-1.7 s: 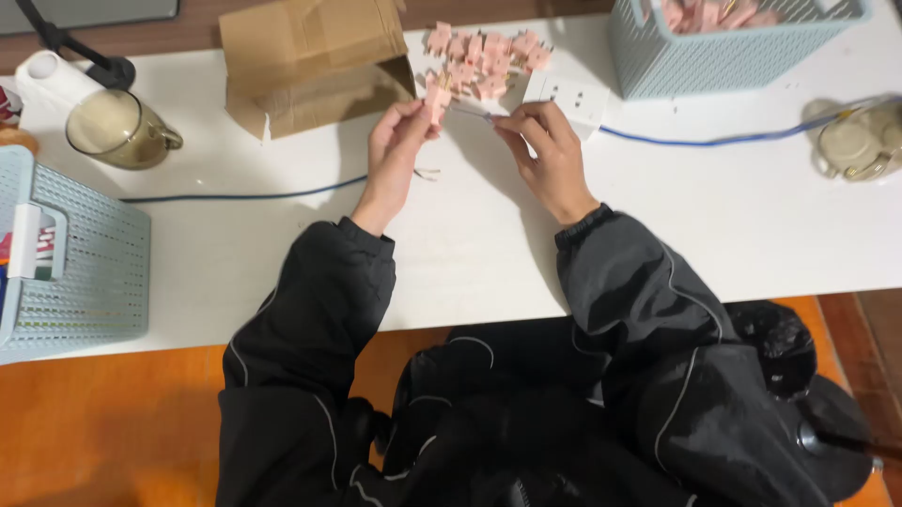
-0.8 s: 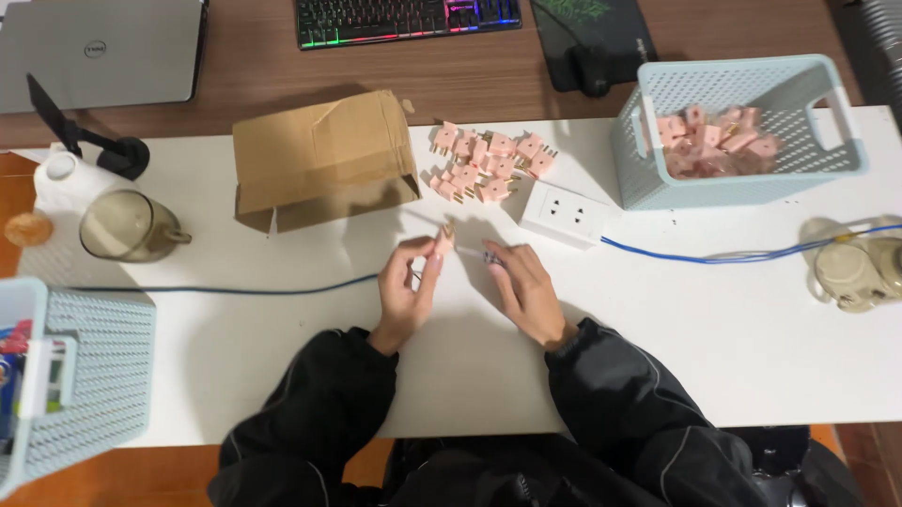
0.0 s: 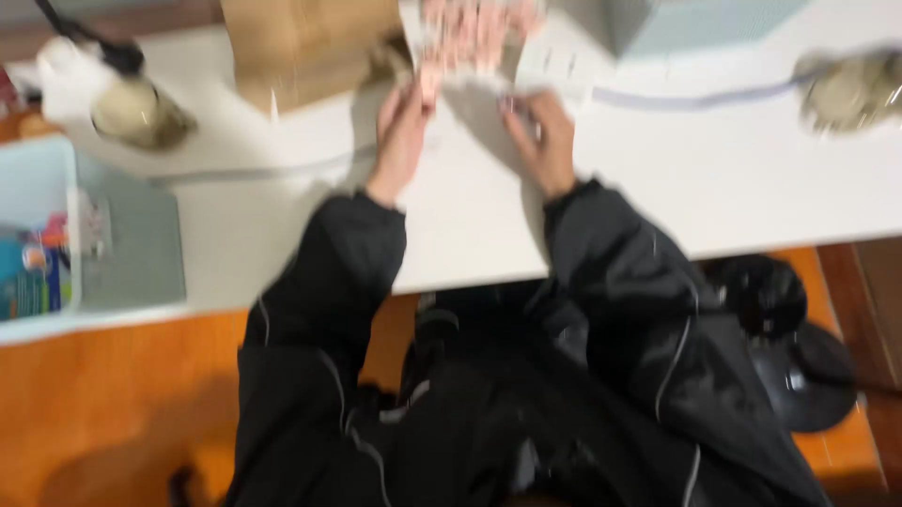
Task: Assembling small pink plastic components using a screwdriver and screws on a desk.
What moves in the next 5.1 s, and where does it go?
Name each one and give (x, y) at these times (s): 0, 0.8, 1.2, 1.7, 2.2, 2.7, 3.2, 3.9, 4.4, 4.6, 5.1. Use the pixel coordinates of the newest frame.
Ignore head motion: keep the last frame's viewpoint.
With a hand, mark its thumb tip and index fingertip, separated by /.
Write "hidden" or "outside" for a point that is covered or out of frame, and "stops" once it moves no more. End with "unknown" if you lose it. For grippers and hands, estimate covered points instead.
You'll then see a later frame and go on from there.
pink two-pin plug: (428, 79) (409, 37) (414, 44) (470, 75) (477, 79) (472, 72) (444, 54) (453, 51) (458, 54) (460, 58) (445, 56)
small clear-handled screwdriver: (507, 104) (468, 98) (468, 95) (508, 76) (500, 84) (526, 54) (517, 85) (514, 82) (517, 75) (509, 71) (482, 76)
left hand: (417, 88)/(422, 97) (397, 51)/(400, 45) (403, 49)/(407, 50) (461, 78)/(464, 79) (467, 87)/(472, 84) (460, 78)/(464, 73) (432, 60)/(439, 60) (447, 65)/(445, 57) (453, 74)/(449, 61) (455, 76)/(450, 62) (436, 75)/(434, 61)
right hand: (504, 110)/(506, 106) (470, 99)/(462, 91) (467, 102)/(473, 95) (482, 73)/(476, 73) (486, 81)/(485, 75) (525, 61)/(513, 41) (507, 86)/(514, 76) (502, 85)/(509, 76) (502, 82)/(511, 75) (509, 74)/(499, 71) (490, 76)/(482, 76)

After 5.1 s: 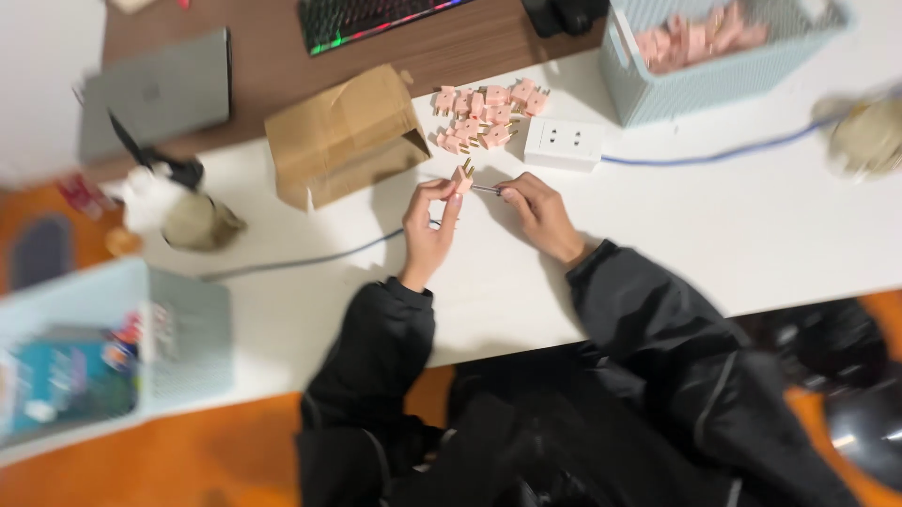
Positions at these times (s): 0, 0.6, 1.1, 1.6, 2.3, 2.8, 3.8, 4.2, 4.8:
pink two-pin plug: (462, 180) (468, 184) (464, 187) (461, 186) (459, 190) (435, 197) hidden hidden hidden
small clear-handled screwdriver: (498, 189) (507, 194) (503, 198) (507, 198) (501, 209) (518, 210) (554, 213) (500, 213) (513, 207)
dark blue cable with stripped end: (324, 258) (324, 258) (324, 258) (324, 258) (324, 258) (324, 258) (324, 258) (326, 265) (323, 239)
left hand: (455, 195)/(454, 185) (462, 199)/(459, 192) (457, 202)/(455, 195) (456, 202)/(454, 192) (454, 204)/(450, 190) (430, 215)/(415, 184) (388, 216)/(372, 199) (431, 233)/(423, 237) (457, 198)/(454, 207)
right hand: (503, 190)/(497, 190) (503, 200)/(507, 188) (500, 205)/(499, 196) (500, 204)/(501, 196) (502, 216)/(503, 202) (438, 198)/(439, 194) (344, 163)/(351, 160) (472, 217)/(466, 213) (479, 206)/(479, 196)

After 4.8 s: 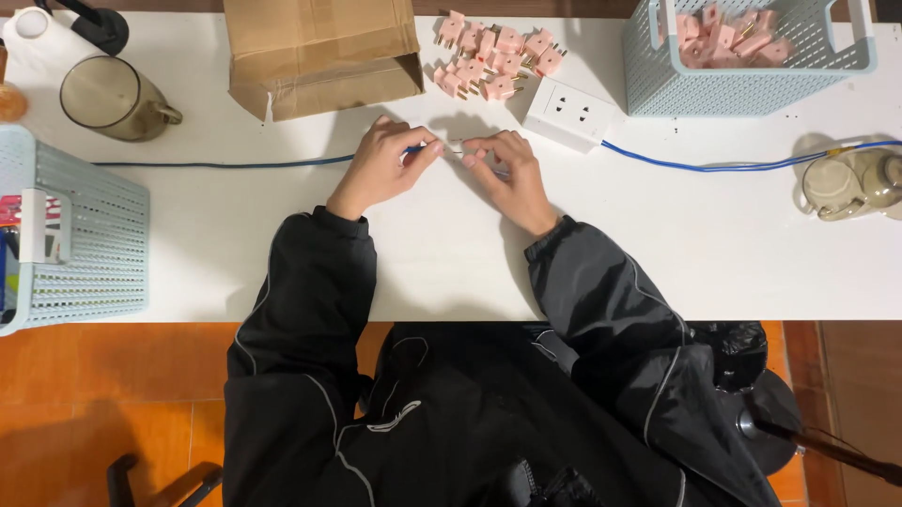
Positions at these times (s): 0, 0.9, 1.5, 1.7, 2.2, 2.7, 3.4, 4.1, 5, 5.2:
small clear-handled screwdriver: (492, 165) (489, 167) (490, 170) (492, 170) (485, 173) (491, 173) (508, 137) (522, 128) (559, 124) (537, 134)
pink two-pin plug: (450, 82) (450, 82) (450, 82) (450, 82) (450, 82) (450, 82) (457, 93) (463, 102) (484, 158) (483, 159)
left hand: (440, 146)/(434, 155) (452, 156)/(450, 163) (453, 163)/(445, 172) (454, 167)/(444, 176) (454, 169)/(441, 181) (452, 170)/(441, 180) (452, 110)/(459, 75) (458, 115)/(458, 97) (482, 176)/(490, 147) (482, 175)/(487, 147)
right hand: (463, 159)/(464, 147) (471, 162)/(464, 171) (471, 166)/(470, 161) (469, 166)/(468, 163) (463, 178)/(467, 165) (467, 169)/(469, 168) (514, 148)/(520, 142) (527, 136)/(534, 131) (572, 118)/(569, 116) (562, 129)/(572, 92)

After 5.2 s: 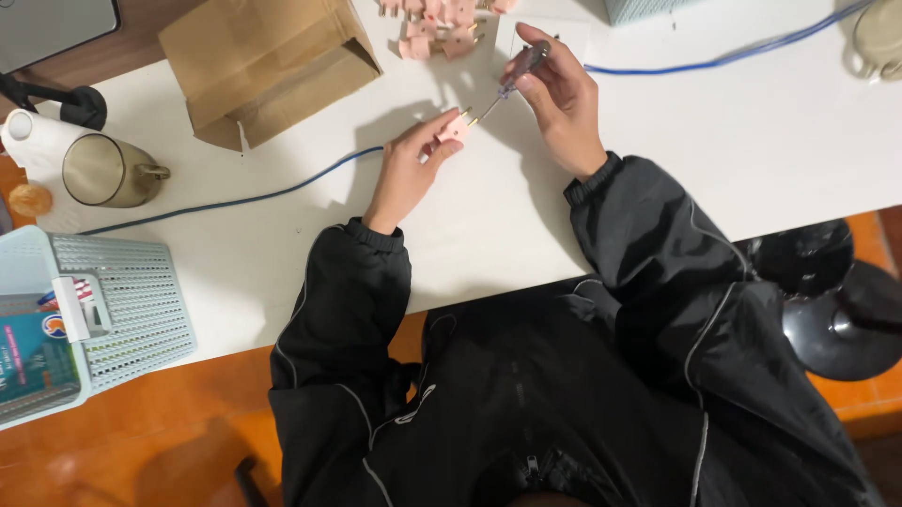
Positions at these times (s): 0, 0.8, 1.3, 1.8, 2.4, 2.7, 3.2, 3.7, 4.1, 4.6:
small clear-handled screwdriver: (510, 82) (491, 113) (477, 118) (460, 110) (457, 128) (461, 129) (460, 132) (462, 133) (460, 137) (463, 129)
pink two-pin plug: (454, 130) (460, 146) (456, 148) (453, 147) (453, 154) (457, 150) stops
left hand: (459, 146)/(456, 114) (462, 160)/(463, 140) (469, 162)/(460, 136) (467, 162)/(452, 131) (469, 162)/(455, 129) (470, 163)/(452, 123) (471, 160)/(468, 145) stops
right hand: (520, 75)/(522, 29) (498, 112)/(487, 72) (471, 129)/(476, 100) (449, 122)/(447, 88) (454, 136)/(439, 107) (465, 129)/(443, 110) (456, 135)/(445, 111) (462, 134)/(442, 111) (455, 139)/(444, 117) (467, 127)/(445, 108)

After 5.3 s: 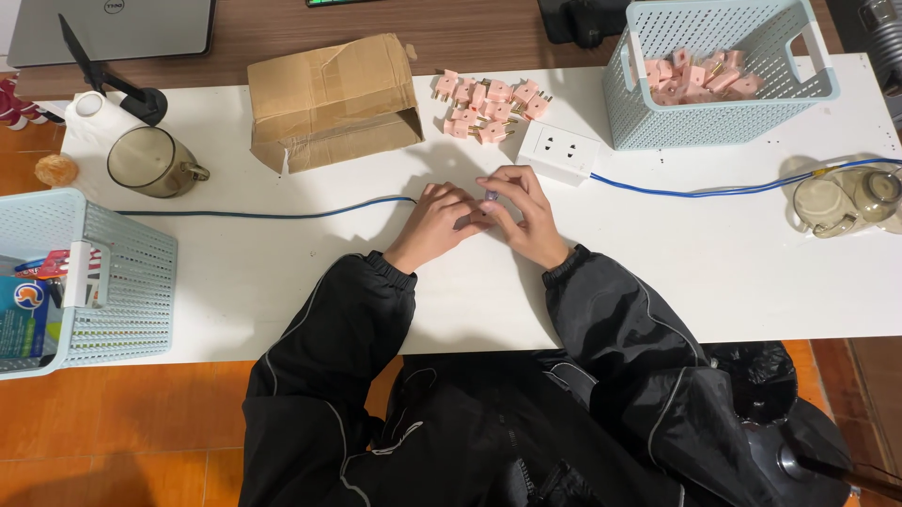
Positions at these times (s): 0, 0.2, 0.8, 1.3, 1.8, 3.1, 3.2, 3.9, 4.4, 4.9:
small clear-handled screwdriver: (490, 199) (492, 195) (490, 198) (489, 197) (492, 195) (488, 196) (490, 193) (528, 177) (539, 190) (532, 213)
pink two-pin plug: (479, 215) (482, 215) (482, 214) (481, 217) (482, 214) (479, 217) (483, 213) (484, 207) (481, 208) (455, 178)
left hand: (483, 226)/(480, 211) (484, 226)/(481, 209) (482, 226)/(480, 211) (483, 226)/(478, 213) (483, 226)/(481, 209) (484, 226)/(479, 213) (483, 226)/(476, 214) (484, 217)/(484, 204) (477, 199)/(485, 185) (443, 166)/(455, 153)
right hand: (486, 199)/(481, 178) (495, 195)/(482, 175) (493, 197)/(479, 180) (486, 201)/(481, 181) (494, 196)/(482, 172) (483, 200)/(479, 177) (491, 196)/(483, 176) (528, 177)/(526, 150) (521, 179)/(515, 162) (512, 206)/(500, 200)

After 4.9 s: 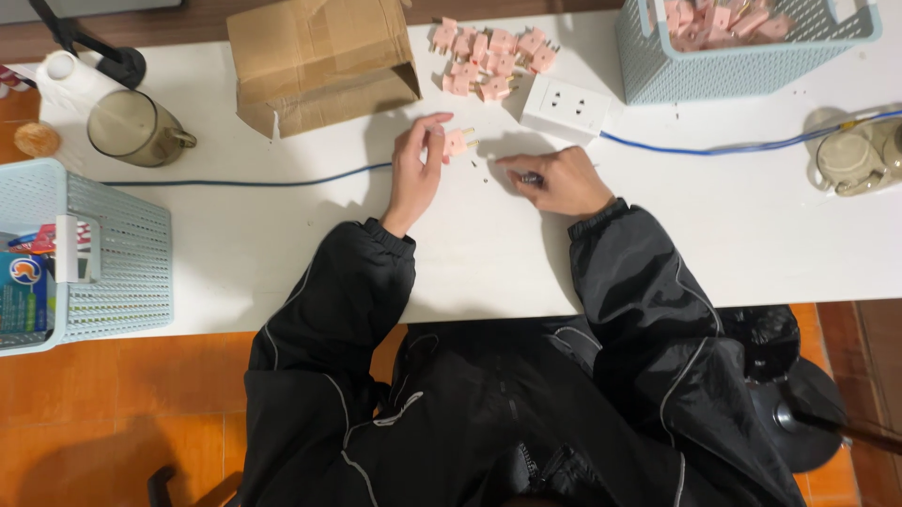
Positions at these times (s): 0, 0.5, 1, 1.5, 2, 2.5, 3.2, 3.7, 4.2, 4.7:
small clear-handled screwdriver: (536, 179) (530, 190) (520, 192) (512, 187) (512, 189) (508, 185) (533, 161) (518, 185) stops
pink two-pin plug: (454, 142) (452, 144) (454, 144) (457, 145) (454, 143) (454, 143) (464, 156) (482, 185) (486, 192) (484, 195)
left hand: (441, 130)/(453, 116) (438, 128)/(454, 118) (441, 132)/(454, 120) (442, 133)/(455, 123) (434, 128)/(446, 128) (437, 131)/(452, 120) (452, 144)/(467, 133) (476, 171)/(489, 149) (480, 204)/(492, 164) (481, 209)/(490, 159)
right hand: (515, 171)/(502, 165) (498, 192)/(487, 189) (491, 193)/(480, 187) (485, 184)/(477, 177) (489, 189)/(474, 175) (481, 183)/(472, 174) (500, 158)/(498, 132) (485, 201)/(489, 174) (490, 211)/(492, 179) (492, 208)/(490, 184)

